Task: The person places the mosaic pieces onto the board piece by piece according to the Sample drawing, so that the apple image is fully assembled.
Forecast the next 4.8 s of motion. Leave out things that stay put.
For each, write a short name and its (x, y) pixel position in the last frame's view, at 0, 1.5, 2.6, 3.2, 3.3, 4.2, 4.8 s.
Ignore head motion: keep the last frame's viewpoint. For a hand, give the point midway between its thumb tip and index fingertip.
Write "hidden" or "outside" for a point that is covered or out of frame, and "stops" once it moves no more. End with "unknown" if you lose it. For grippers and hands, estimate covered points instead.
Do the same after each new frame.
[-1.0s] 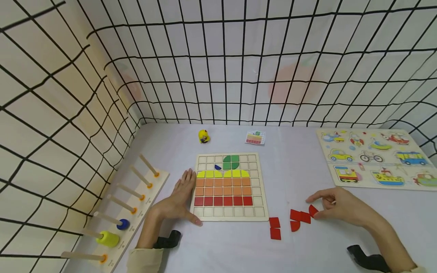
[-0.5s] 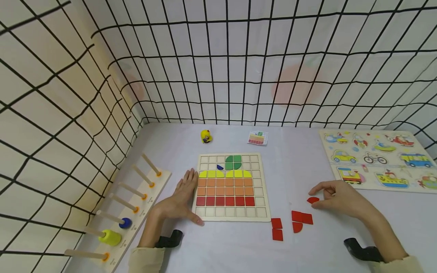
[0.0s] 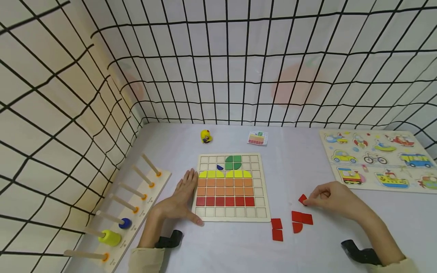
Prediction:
red quarter-circle mosaic piece: (302, 199) (250, 209) stops
red square mosaic piece: (297, 216) (297, 216) (297, 216) (296, 217) (296, 217) (272, 199) (241, 211)
right hand: (309, 202) (250, 210) (276, 204) (298, 217) (298, 217) (276, 200) (245, 213)

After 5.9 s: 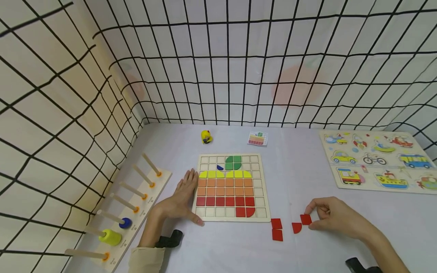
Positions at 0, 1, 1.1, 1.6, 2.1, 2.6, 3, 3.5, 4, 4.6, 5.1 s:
red square mosaic piece: (306, 219) (290, 206) (271, 205) (230, 211) stops
red square mosaic piece: (277, 224) (277, 224) (277, 224) (277, 224) (277, 224) (277, 224) (275, 224) (281, 213) (255, 202) (219, 211) (220, 211)
right hand: (309, 220) (290, 208) (274, 208) (234, 212) (238, 211) (283, 222) (280, 224) (284, 216) (259, 204) (225, 212) (223, 211)

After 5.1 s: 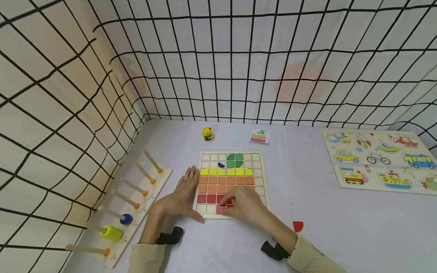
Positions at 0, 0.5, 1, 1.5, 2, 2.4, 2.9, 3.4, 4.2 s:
red square mosaic piece: (278, 234) (278, 234) (278, 234) (278, 234) (276, 229) (273, 224) (214, 208) stops
right hand: (224, 209) (224, 209) (241, 204) (294, 223) (283, 231) (277, 225) (223, 208) (215, 208) (297, 225)

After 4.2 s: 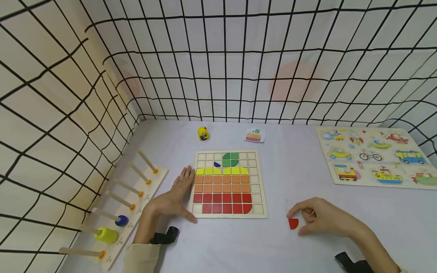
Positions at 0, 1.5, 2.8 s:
red quarter-circle mosaic piece: (293, 223) (247, 199) (198, 207)
right hand: (292, 222) (249, 201) (202, 207)

